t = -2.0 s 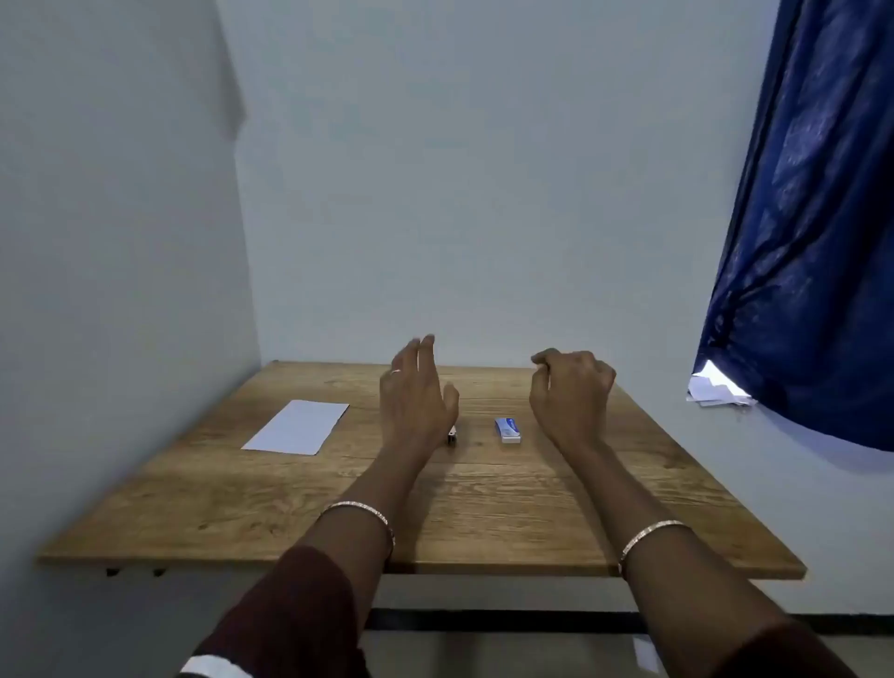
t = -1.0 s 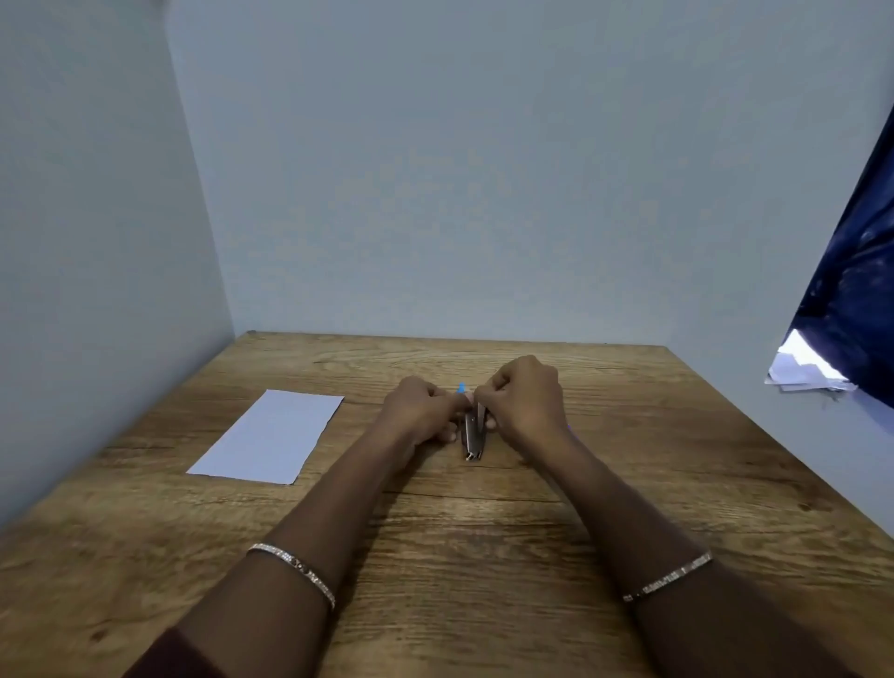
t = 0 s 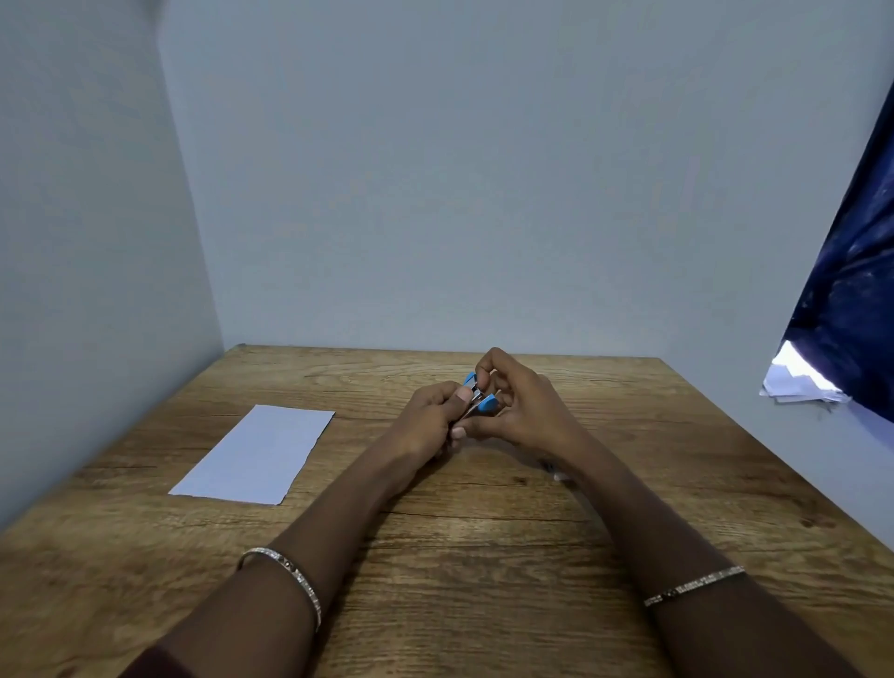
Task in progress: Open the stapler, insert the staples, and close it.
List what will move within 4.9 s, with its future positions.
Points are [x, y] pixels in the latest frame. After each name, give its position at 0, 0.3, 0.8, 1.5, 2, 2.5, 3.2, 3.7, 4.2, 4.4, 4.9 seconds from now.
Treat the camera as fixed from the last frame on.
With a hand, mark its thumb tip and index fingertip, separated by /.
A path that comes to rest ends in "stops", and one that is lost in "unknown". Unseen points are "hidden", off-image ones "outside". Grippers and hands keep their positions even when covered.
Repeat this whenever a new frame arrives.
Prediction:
silver stapler with blue tips: [469, 404] [470, 402] [442, 409] [454, 393] [430, 360] [431, 367] [471, 369] [460, 434] [454, 427] [456, 428] [455, 434]
left hand: [466, 384]/[475, 414] [465, 383]/[482, 412] [427, 362]/[447, 382] [409, 350]/[439, 358] [433, 354]/[449, 360] [425, 354]/[449, 360] [452, 375]/[482, 355] [484, 383]/[516, 422] [452, 379]/[485, 395] [453, 379]/[483, 391] [445, 389]/[480, 394]
right hand: [450, 432]/[482, 390] [448, 429]/[480, 389] [434, 428]/[468, 399] [489, 373]/[496, 370] [466, 384]/[472, 376] [455, 390]/[455, 380] [516, 364]/[510, 354] [490, 392]/[480, 362] [460, 380]/[462, 367] [463, 382]/[461, 371] [457, 395]/[466, 391]

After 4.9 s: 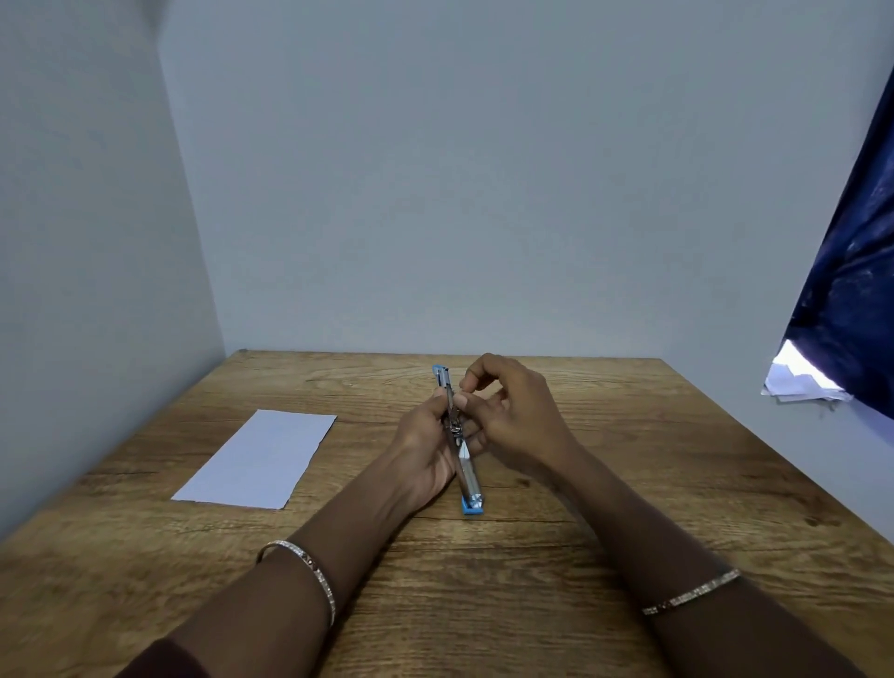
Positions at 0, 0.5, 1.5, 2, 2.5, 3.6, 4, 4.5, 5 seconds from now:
silver stapler with blue tips: [457, 436] [443, 431] [456, 417] [453, 422] [450, 426] [438, 428] [438, 433] [439, 433] [448, 437]
small blue and white staple box: [563, 462] [563, 462] [563, 462] [563, 462] [563, 462] [563, 462] [563, 462] [565, 461] [525, 407]
left hand: [446, 391]/[481, 396] [434, 387]/[464, 391] [452, 364]/[472, 383] [449, 365]/[475, 381] [452, 369]/[479, 381] [438, 372]/[462, 392] [446, 377]/[459, 395] [456, 390]/[464, 395] [480, 407]/[486, 398]
right hand: [459, 397]/[467, 393] [449, 416]/[438, 401] [459, 392]/[482, 386] [454, 394]/[461, 372] [457, 403]/[467, 388] [524, 415]/[512, 414] [525, 428]/[521, 424] [554, 484]/[549, 441] [513, 434]/[514, 399]

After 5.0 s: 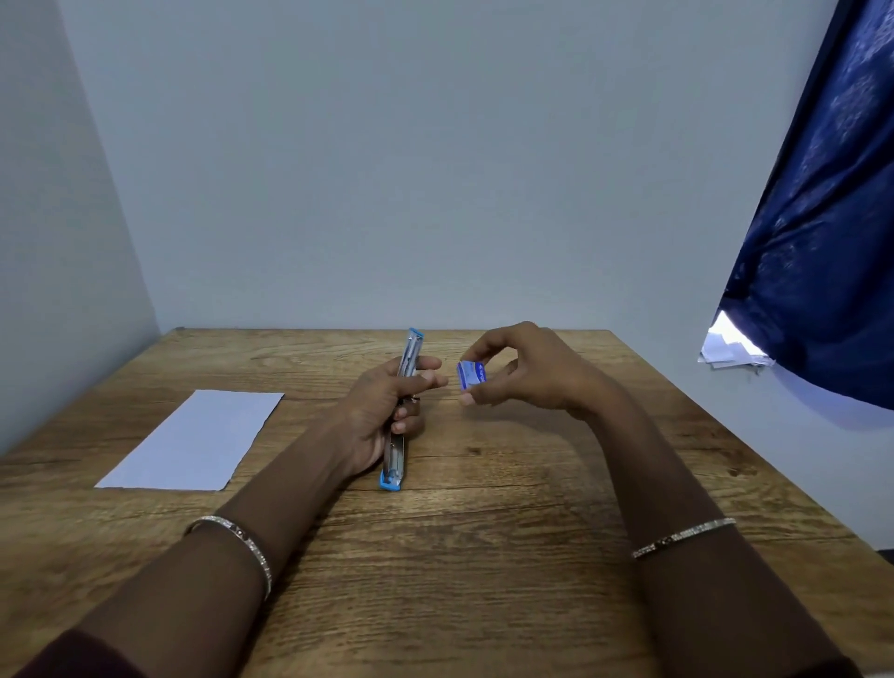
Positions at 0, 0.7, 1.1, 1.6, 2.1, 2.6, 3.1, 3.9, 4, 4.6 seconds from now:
small blue and white staple box: [472, 375] [427, 356] [421, 353] [419, 352] [423, 359] [424, 361] [428, 364] [427, 358] stops
thin silver strip of staples: hidden hidden hidden hidden hidden hidden [446, 366] [464, 324] [462, 333] hidden
left hand: [432, 379]/[437, 370] [419, 348]/[413, 353] [412, 348]/[401, 353] [408, 349]/[399, 349] [414, 353]/[403, 350] [414, 353]/[405, 351] [416, 358]/[404, 361] [414, 352]/[402, 362] [407, 349]/[395, 357] [415, 344]/[411, 337]
right hand: [464, 403]/[465, 369] [434, 389]/[444, 353] [437, 386]/[449, 368] [447, 357]/[456, 352] [456, 368]/[450, 365] [450, 375]/[445, 368] [452, 361]/[451, 360] [472, 327]/[462, 318] [468, 331]/[464, 329] [444, 351]/[438, 342]

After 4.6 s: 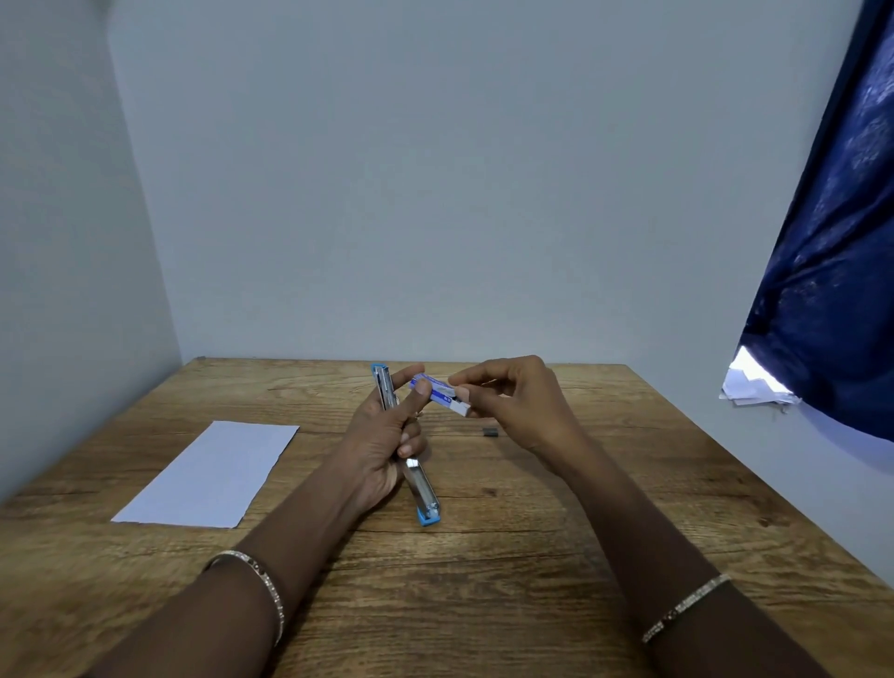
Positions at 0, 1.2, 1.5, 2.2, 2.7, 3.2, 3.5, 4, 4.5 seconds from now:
silver stapler with blue tips: [404, 446] [399, 446] [404, 446] [407, 451] [410, 456] [414, 458] [424, 458] [431, 456] [445, 454]
small blue and white staple box: [439, 393] [431, 389] [438, 389] [455, 401] [535, 443] [515, 456] stops
left hand: [431, 381]/[427, 373] [426, 380]/[421, 375] [430, 380]/[434, 375] [447, 407]/[438, 389] [405, 375]/[439, 404] [407, 382]/[436, 407] [412, 384]/[439, 405] [416, 386]/[449, 398] [426, 389]/[450, 394]
right hand: [460, 388]/[454, 378] [459, 392]/[452, 383] [459, 387]/[456, 380] [454, 423]/[462, 411] [553, 464]/[548, 441] [562, 415]/[550, 415] [494, 408]/[484, 395] [454, 387]/[448, 378] [446, 402]/[456, 393]

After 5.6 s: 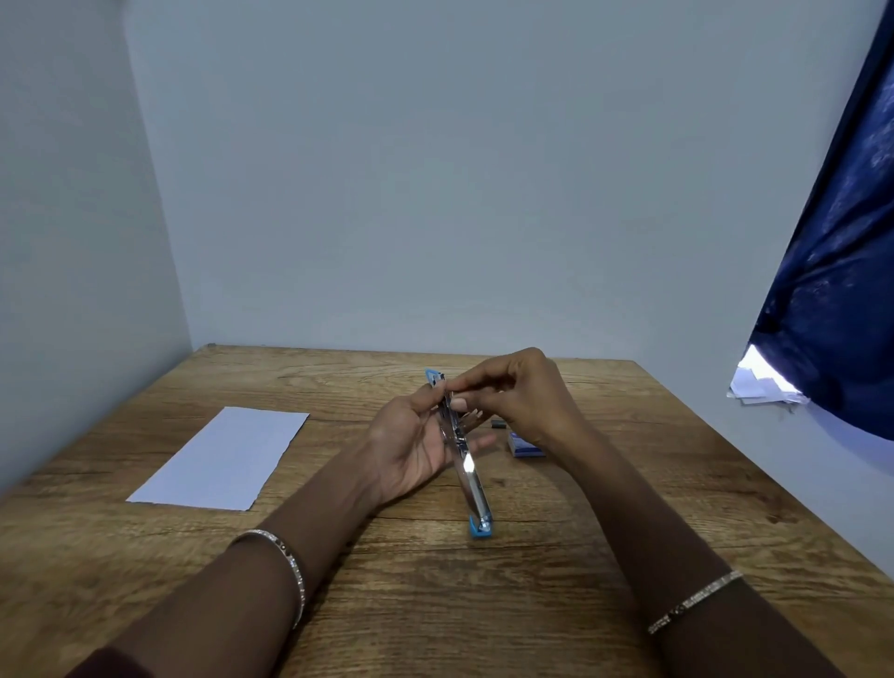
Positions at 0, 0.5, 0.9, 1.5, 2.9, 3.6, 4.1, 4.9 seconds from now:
silver stapler with blue tips: [460, 449] [462, 456] [465, 469] [463, 457] [451, 458] [438, 459] [427, 463] [420, 455]
left hand: [447, 385]/[482, 386] [453, 393]/[492, 402] [433, 381]/[502, 412] [422, 373]/[480, 398] [418, 366]/[478, 398] [418, 363]/[479, 408] [424, 362]/[462, 418] [402, 357]/[467, 402]
right hand: [456, 401]/[451, 384] [454, 421]/[452, 404] [465, 433]/[454, 425] [489, 401]/[457, 403] [474, 408]/[439, 405] [483, 404]/[439, 405] [454, 424]/[444, 409] [435, 412]/[428, 404]

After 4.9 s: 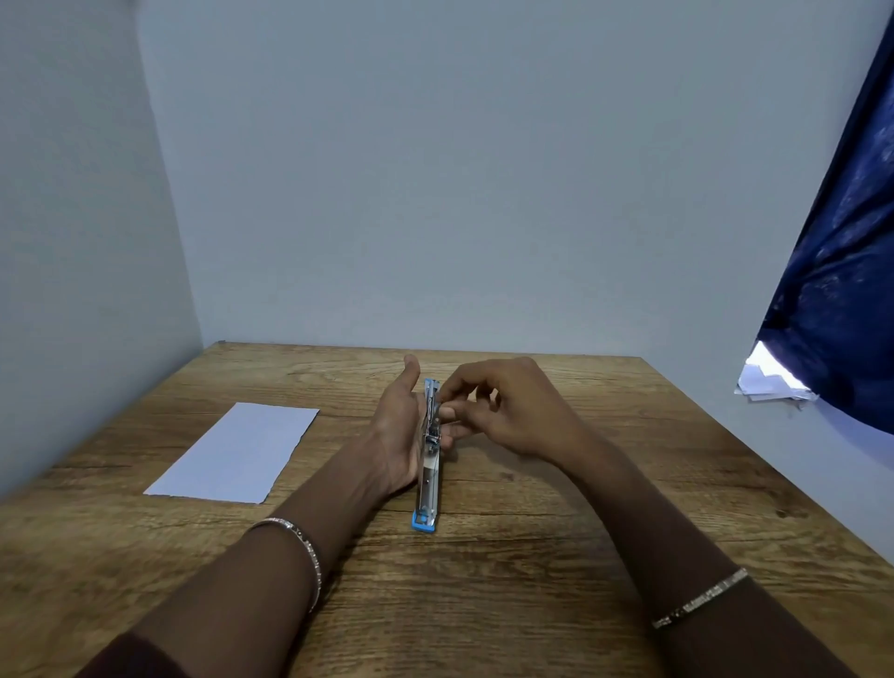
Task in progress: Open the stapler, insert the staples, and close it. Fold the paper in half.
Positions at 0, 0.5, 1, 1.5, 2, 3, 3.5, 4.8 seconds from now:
silver stapler with blue tips: [430, 450] [438, 453] [426, 432] [432, 388] [450, 386] [467, 402] [454, 434] [464, 443]
left hand: [411, 353]/[477, 397] [426, 352]/[496, 398] [427, 373]/[442, 372] [422, 359]/[455, 363] [442, 332]/[493, 367] [415, 342]/[428, 357] [427, 376]/[427, 363] [243, 472]/[207, 470]
right hand: [445, 408]/[438, 400] [449, 404]/[452, 402] [461, 413]/[440, 386] [430, 393]/[434, 390] [439, 392]/[444, 365] [453, 407]/[475, 416] [441, 446]/[469, 443] [268, 443]/[288, 391]

